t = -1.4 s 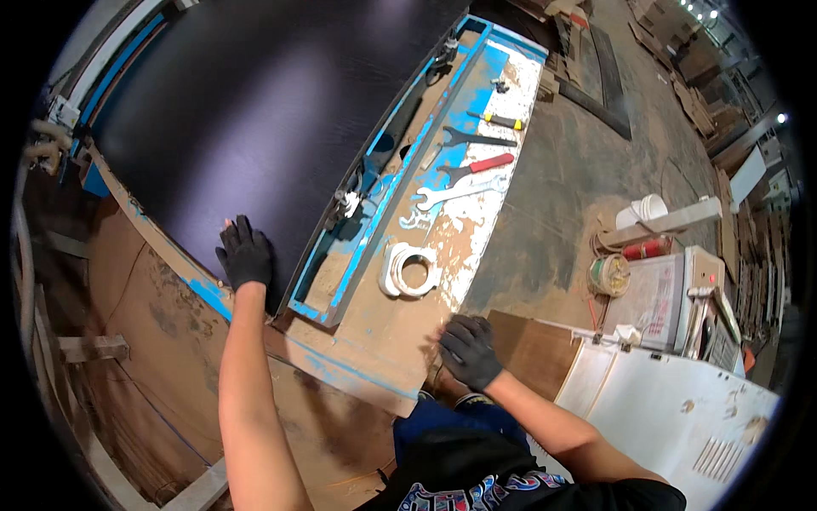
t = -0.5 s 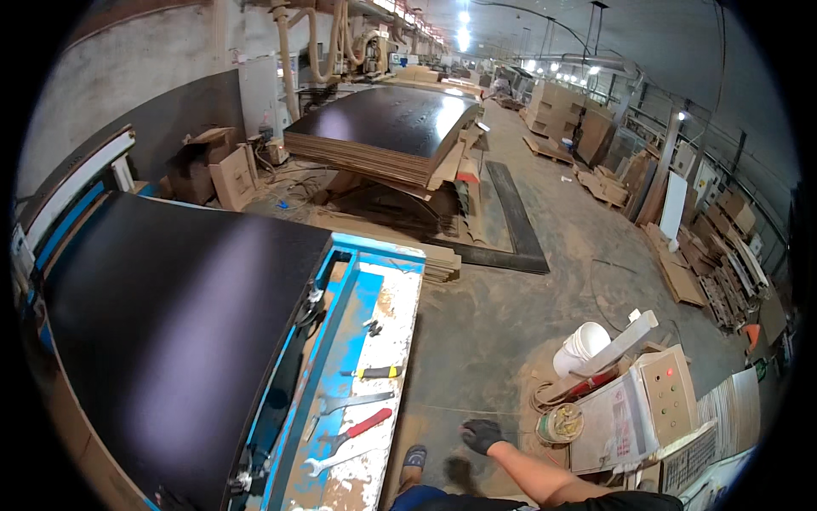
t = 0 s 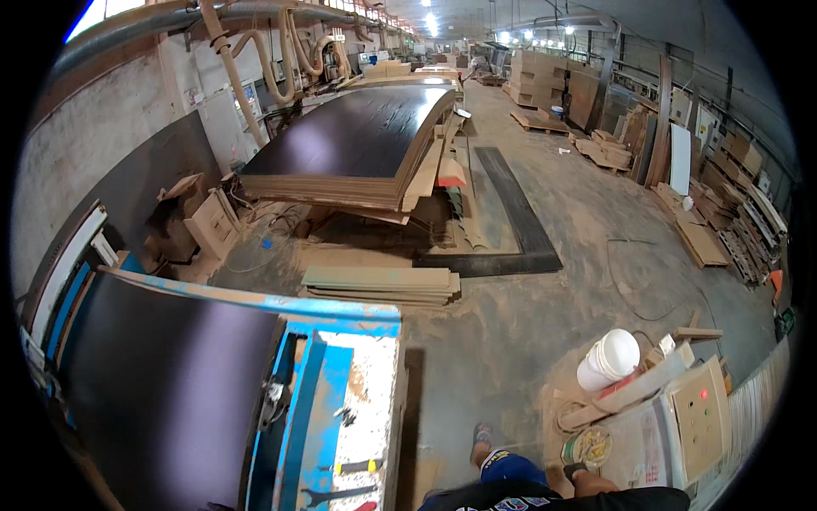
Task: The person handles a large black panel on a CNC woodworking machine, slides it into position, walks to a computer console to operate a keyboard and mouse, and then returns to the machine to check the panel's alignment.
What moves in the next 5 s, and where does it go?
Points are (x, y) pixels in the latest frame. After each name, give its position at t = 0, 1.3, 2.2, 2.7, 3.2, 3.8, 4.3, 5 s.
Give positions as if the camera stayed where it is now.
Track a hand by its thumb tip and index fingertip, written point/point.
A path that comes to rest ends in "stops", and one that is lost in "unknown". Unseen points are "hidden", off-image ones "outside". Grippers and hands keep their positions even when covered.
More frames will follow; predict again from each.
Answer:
large black wood-grain panel: (153, 377) (153, 377) (150, 413) (163, 406) (177, 424) (183, 438) (190, 453) (173, 433)
left hand: (207, 500)/(197, 509) (236, 397)/(231, 420) (247, 424)/(247, 452) (260, 432)/(261, 455) (300, 386)/(307, 405) (286, 376)/(297, 393) unknown
right hand: (564, 479)/(567, 473) (496, 276)/(498, 279) (331, 260)/(330, 262) (248, 260)/(249, 262) (156, 319)/(148, 322) (176, 342)/(163, 351) (194, 348)/(182, 361) (231, 342)/(218, 358)

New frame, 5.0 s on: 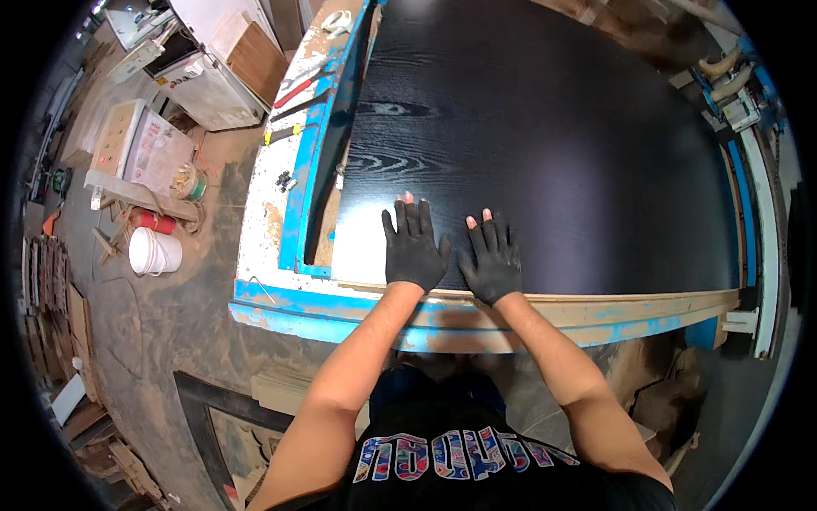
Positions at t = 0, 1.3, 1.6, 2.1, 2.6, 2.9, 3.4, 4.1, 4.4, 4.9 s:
large black wood-grain panel: (543, 128) (590, 153) (603, 154) (628, 152) (623, 148) (623, 148) (629, 158) (645, 159) (657, 167) (681, 192)
left hand: (447, 236)/(422, 202) (448, 184)/(434, 152) (483, 217)/(470, 183) (568, 220)/(559, 191) (658, 246)/(657, 223) (683, 265)/(684, 244) (690, 266)/(691, 247) (686, 271)/(686, 253) (682, 272)/(683, 253) (699, 269)/(700, 253)
right hand: (465, 256)/(475, 219) (465, 259)/(466, 237) (557, 323)/(561, 315) (596, 390)/(596, 385) (630, 393)/(628, 389) (647, 385)/(645, 381) (699, 311)/(700, 307) (690, 224)/(689, 208) (711, 223)/(710, 214) (722, 265)/(724, 254)

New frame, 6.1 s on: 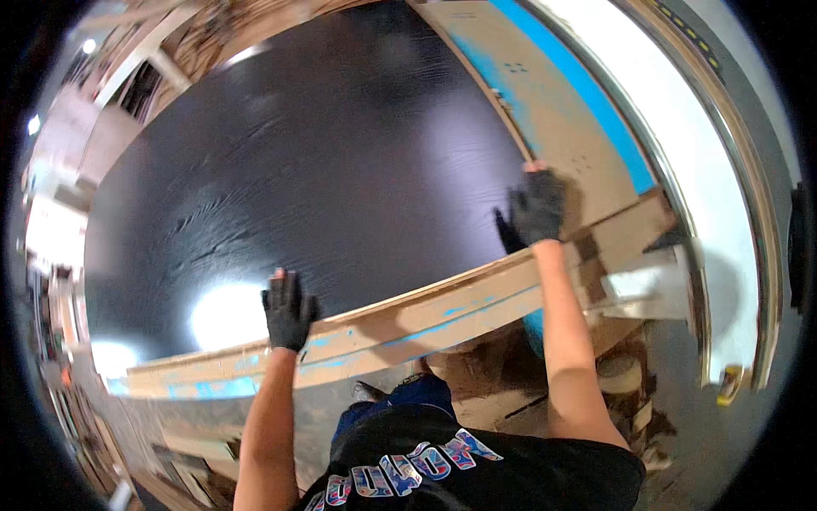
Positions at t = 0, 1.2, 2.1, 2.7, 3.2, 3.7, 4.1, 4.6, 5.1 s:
large black wood-grain panel: (287, 172) (284, 163) (227, 214) (147, 223) stops
left hand: (307, 301)/(290, 277) (239, 329)/(218, 319) (255, 320)/(227, 318) (247, 342)/(236, 322) (218, 445)/(217, 445) (285, 481)/(296, 483) (247, 461)/(254, 461) (170, 450)/(173, 448) (164, 450)/(166, 450)
right hand: (504, 202)/(519, 176) (513, 214)/(535, 203) (538, 203)/(554, 203) (284, 253)/(275, 238) (194, 279)/(179, 270) unknown

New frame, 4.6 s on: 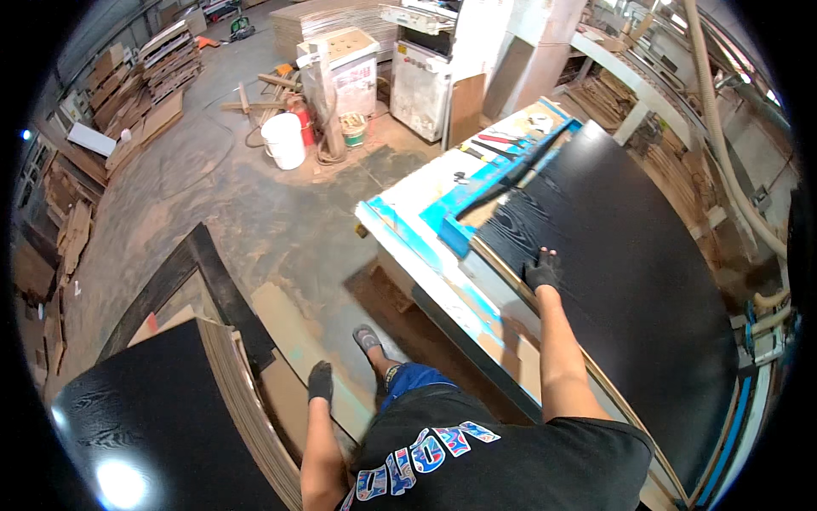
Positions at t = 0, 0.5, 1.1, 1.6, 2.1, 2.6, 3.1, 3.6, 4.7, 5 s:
left hand: (327, 367)/(323, 362) (277, 322)/(276, 321) (252, 254)/(251, 260) (310, 158)/(310, 159) (356, 83)/(354, 84) (383, 9)/(381, 6) (399, 13)/(395, 4) stops
right hand: (528, 257)/(542, 246) (498, 235)/(515, 226) (509, 253)/(529, 268) (474, 183)/(485, 180) (438, 44)/(441, 39) (443, 28)/(447, 26) (442, 35)/(448, 32) stops

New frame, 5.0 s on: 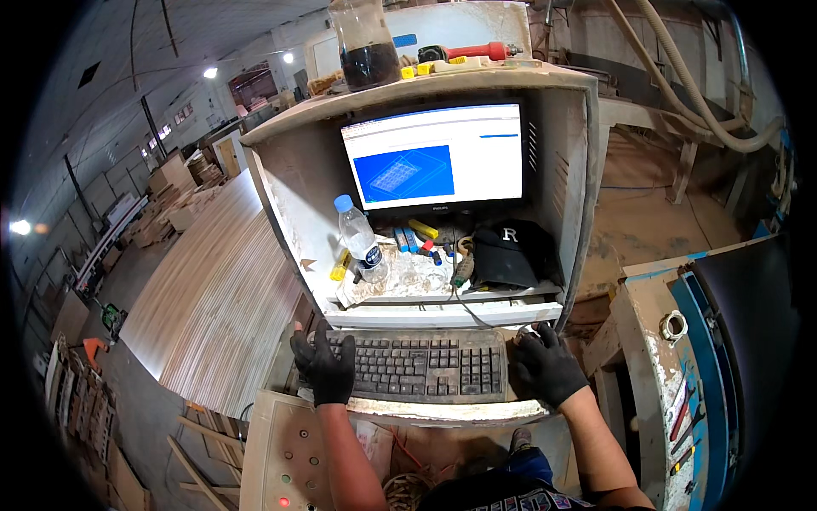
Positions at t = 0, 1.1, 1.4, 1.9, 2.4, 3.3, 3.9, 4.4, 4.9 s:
computer mouse: (530, 339) (529, 338) (530, 338) (529, 337) (529, 340) (537, 331) (574, 352) hidden hidden
left hand: (348, 343)/(321, 323) (347, 341)/(321, 324) (347, 341)/(321, 323) (348, 341)/(320, 323) (347, 341)/(319, 323) (330, 330)/(310, 316) (362, 315)/(347, 303) (701, 421)/(709, 395) (719, 466)/(722, 453)
right hand: (521, 367)/(523, 339) (523, 365)/(523, 341) (524, 365)/(524, 340) (523, 364)/(526, 339) (521, 365)/(525, 342) (508, 359)/(511, 343) (541, 396)/(553, 380) outside unknown

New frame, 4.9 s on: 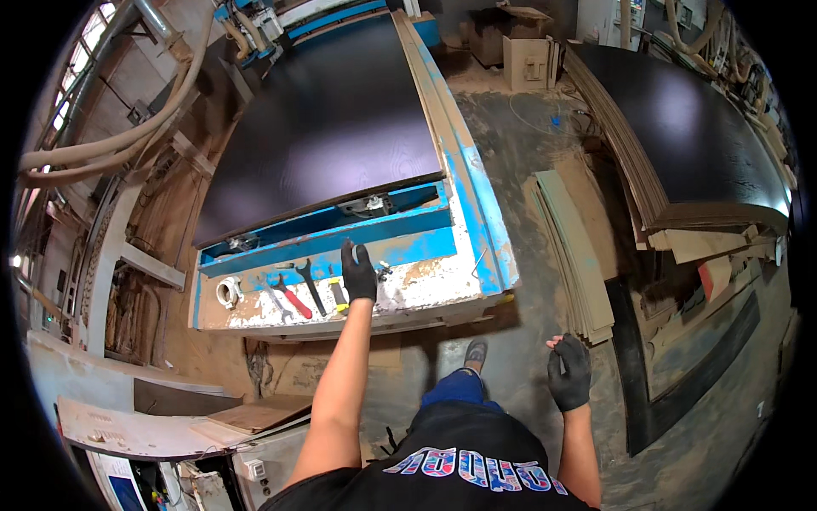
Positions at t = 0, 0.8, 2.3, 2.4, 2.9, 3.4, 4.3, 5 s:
large black wood-grain panel: (325, 115) (325, 115) (335, 143) (334, 141) (292, 178) stops
left hand: (360, 245)/(350, 239) (369, 232)/(352, 233) (365, 256)/(359, 253) (365, 257)/(356, 254) (349, 266)/(347, 270) (389, 138)/(369, 139) (379, 66)/(367, 66) (375, 63)/(363, 65)
right hand: (559, 355)/(555, 344) (603, 289)/(601, 281) (546, 150)/(543, 149) (538, 145)/(535, 145) (527, 132)/(525, 134) (520, 110)/(519, 112) (541, 147)/(544, 151) (464, 53)/(466, 57)

